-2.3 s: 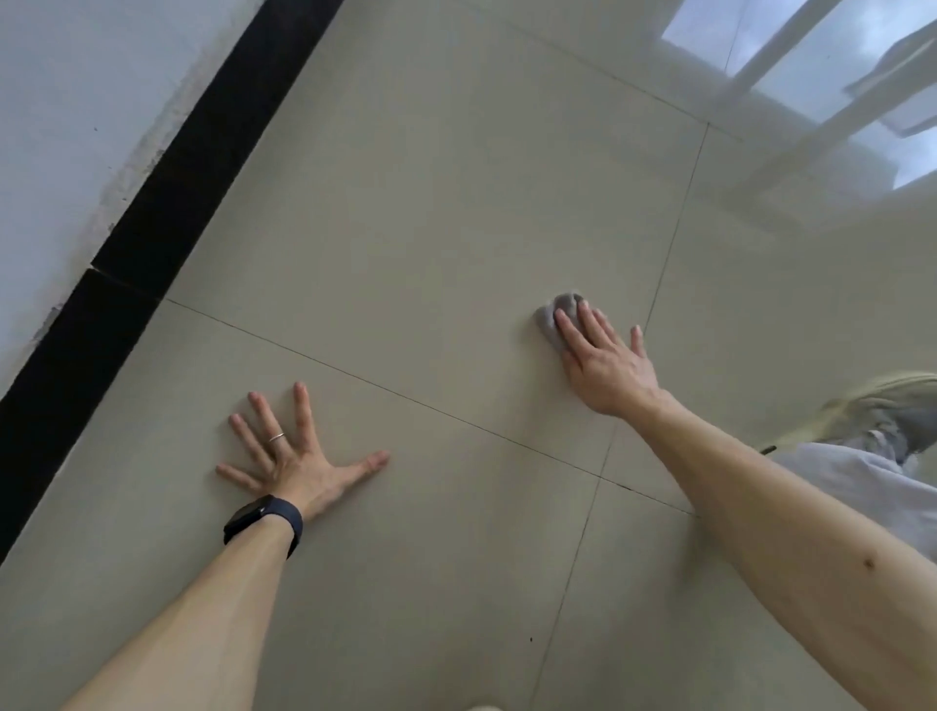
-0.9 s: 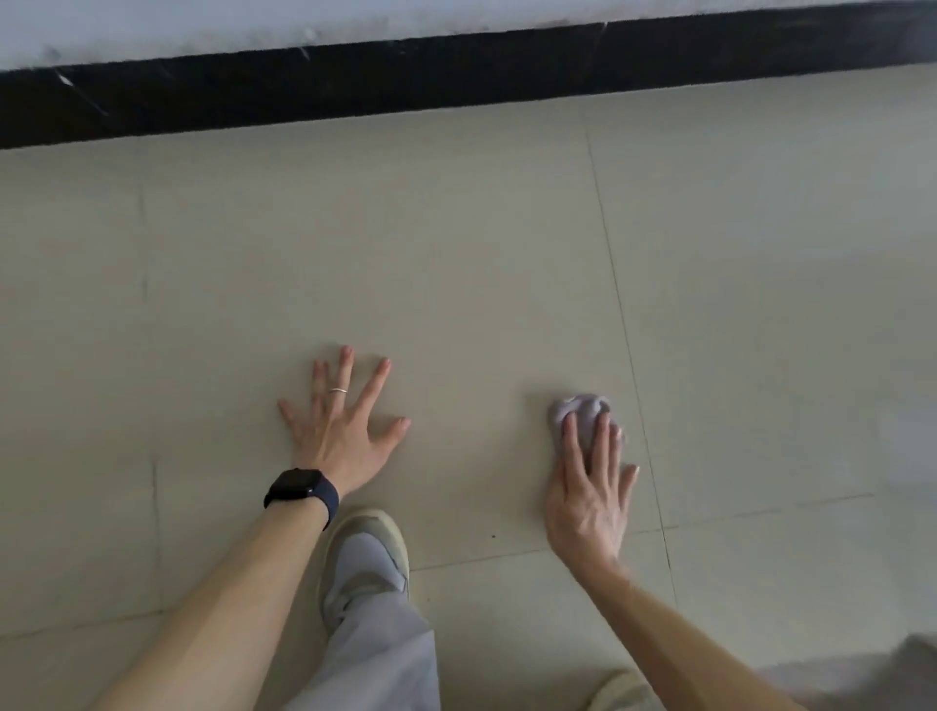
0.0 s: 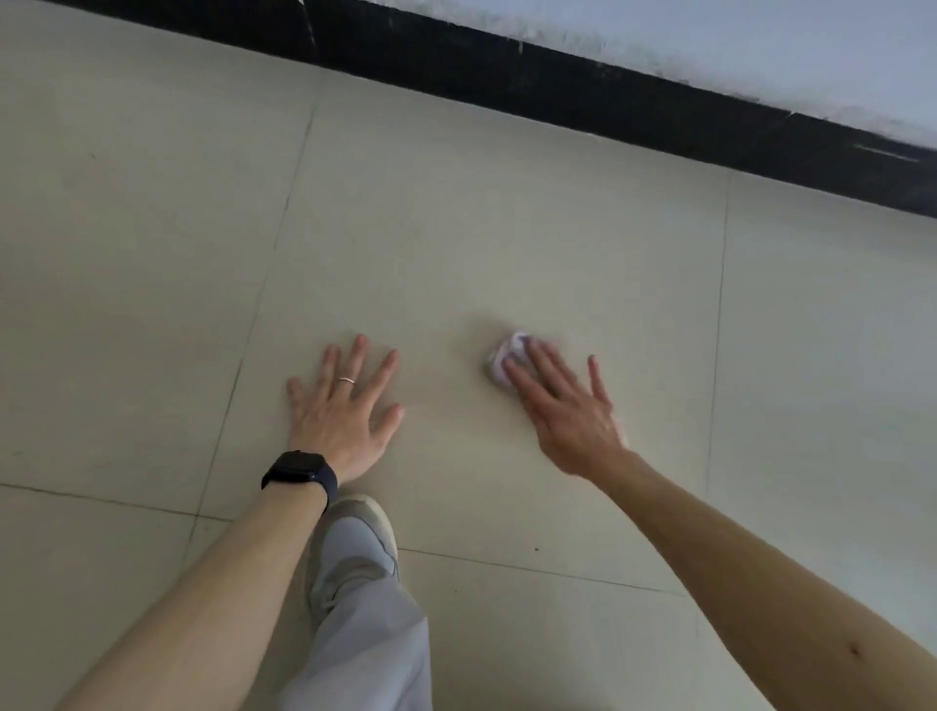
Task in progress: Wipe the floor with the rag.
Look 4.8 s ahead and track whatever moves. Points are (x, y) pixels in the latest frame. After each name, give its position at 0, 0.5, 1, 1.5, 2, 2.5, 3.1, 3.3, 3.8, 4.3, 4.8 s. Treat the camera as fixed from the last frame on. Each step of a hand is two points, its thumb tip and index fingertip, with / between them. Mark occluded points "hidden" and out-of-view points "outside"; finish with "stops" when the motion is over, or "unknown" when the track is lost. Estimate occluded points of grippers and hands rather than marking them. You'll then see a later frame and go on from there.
small gray rag: (514, 359) (456, 401) (488, 297) (534, 236) (588, 178) (463, 151) (505, 140) (518, 128) (377, 89) (348, 300) (342, 223)
left hand: (397, 402)/(389, 347) (376, 402)/(384, 350) (366, 414)/(342, 355) (359, 296)/(343, 242) (404, 223)/(396, 174) (407, 227)/(402, 180) (408, 224)/(386, 170) (401, 226)/(381, 174) (268, 189)/(243, 142) (257, 189)/(242, 146) (260, 192)/(246, 151)
right hand: (537, 400)/(517, 355) (474, 438)/(455, 398) (487, 333)/(486, 290) (522, 271)/(535, 231) (572, 209)/(590, 177) (471, 188)/(466, 151) (500, 172)/(503, 138) (491, 158)/(514, 133) (352, 126)/(371, 91) (390, 328)/(343, 298) (356, 257)/(344, 213)

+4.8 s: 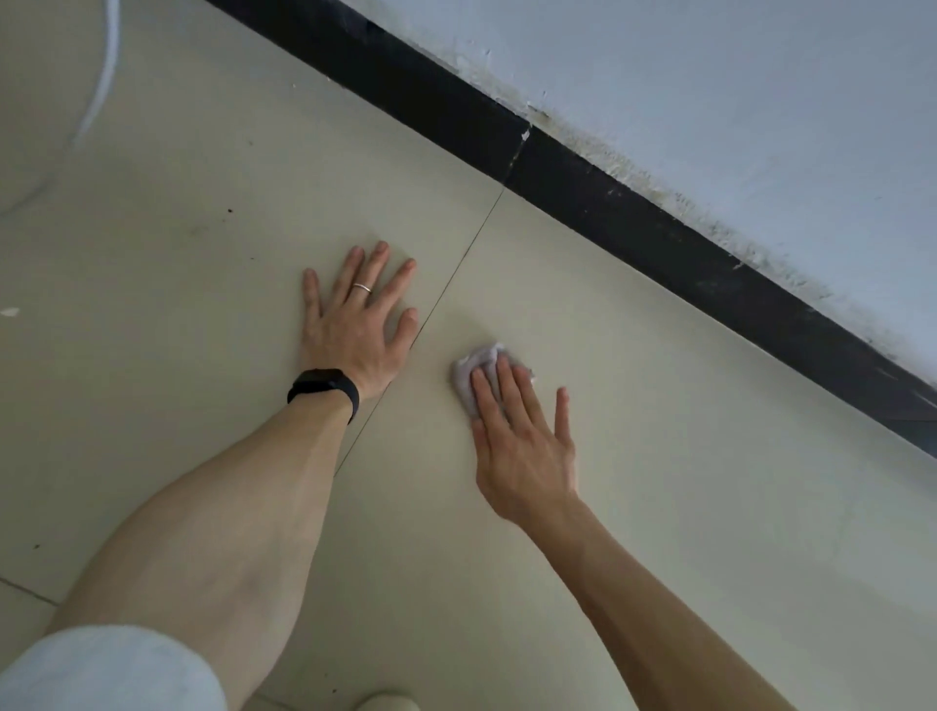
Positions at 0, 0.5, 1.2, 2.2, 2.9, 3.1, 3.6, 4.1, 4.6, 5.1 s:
small gray rag: (483, 375) (587, 299) (448, 448) (271, 539) (201, 378) (326, 328) (457, 236) (422, 155) (586, 254) (429, 349)
left hand: (405, 309)/(405, 259) (408, 312)/(404, 260) (407, 332)/(405, 272) (176, 595)/(153, 543) (129, 588)/(127, 536) (166, 509)/(139, 472) (289, 367)/(247, 311) (293, 362)/(250, 307) (293, 367)/(249, 313) (295, 368)/(256, 313)
right hand: (487, 419)/(488, 364) (570, 338)/(585, 294) (444, 508)/(438, 450) (284, 586)/(261, 529) (214, 418)/(198, 370) (312, 371)/(318, 321) (448, 269)/(462, 228) (417, 195)/(433, 152) (570, 285)/(599, 254) (436, 396)/(432, 347)

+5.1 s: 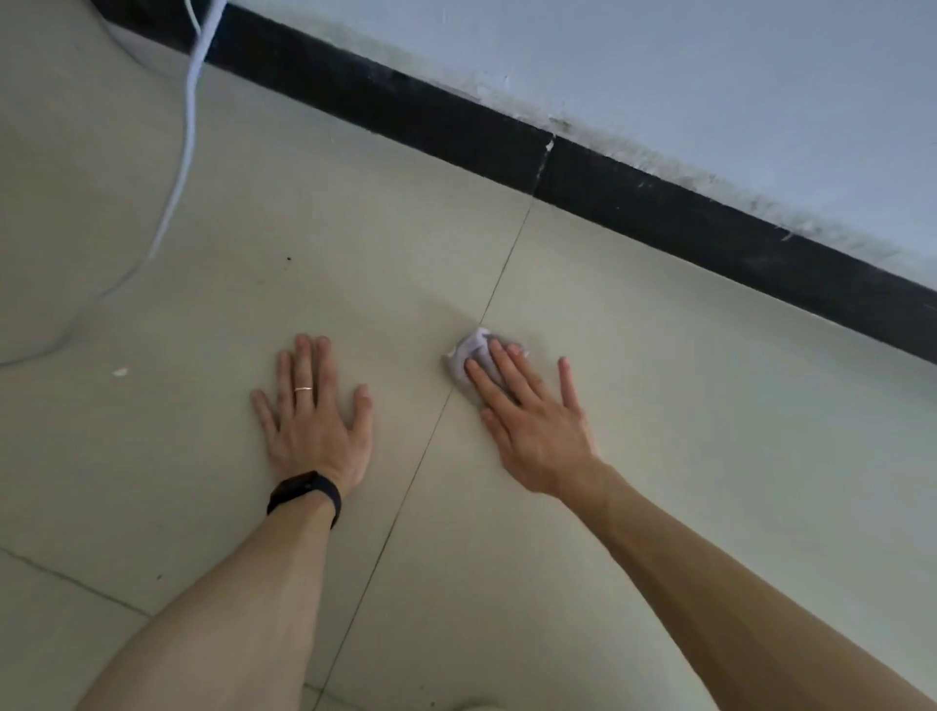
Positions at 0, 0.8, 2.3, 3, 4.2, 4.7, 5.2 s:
small gray rag: (479, 359) (732, 580) outside hidden hidden hidden hidden
left hand: (356, 391)/(316, 344) (641, 591)/(593, 500) outside unknown
right hand: (491, 404)/(481, 357) (729, 638)/(725, 575) outside unknown

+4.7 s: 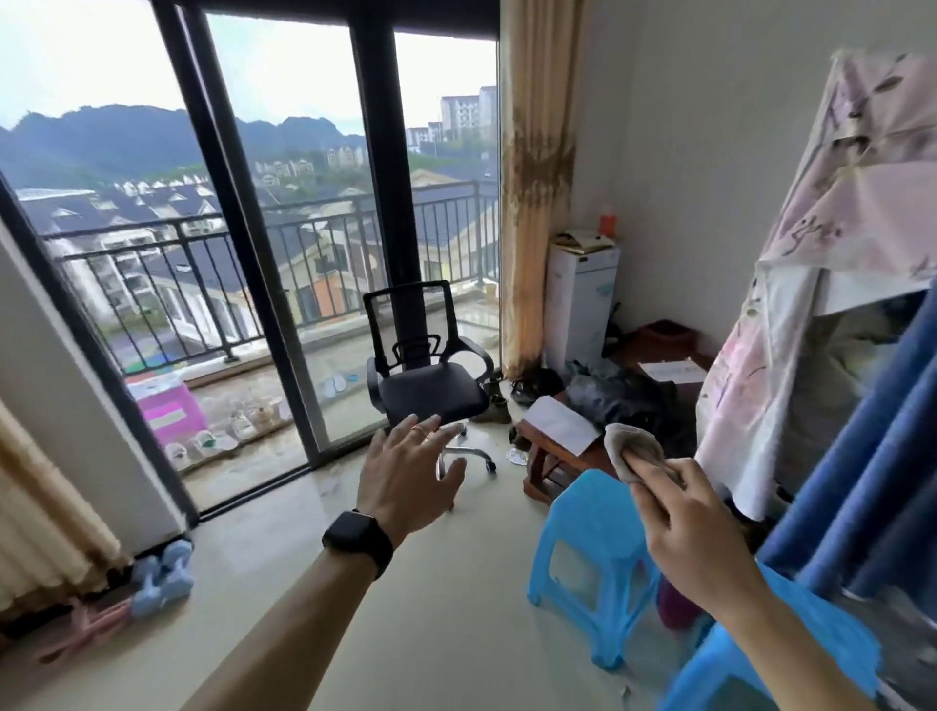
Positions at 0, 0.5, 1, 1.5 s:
small gray rag: (632, 450) (640, 418) (614, 460) (615, 492)
left hand: (463, 457)/(460, 418) (554, 410)/(554, 394) (572, 437)/(574, 432) (584, 473)/(590, 469)
right hand: (635, 487)/(623, 455) (639, 433)/(635, 422) (612, 467)/(610, 463) (613, 492)/(611, 495)

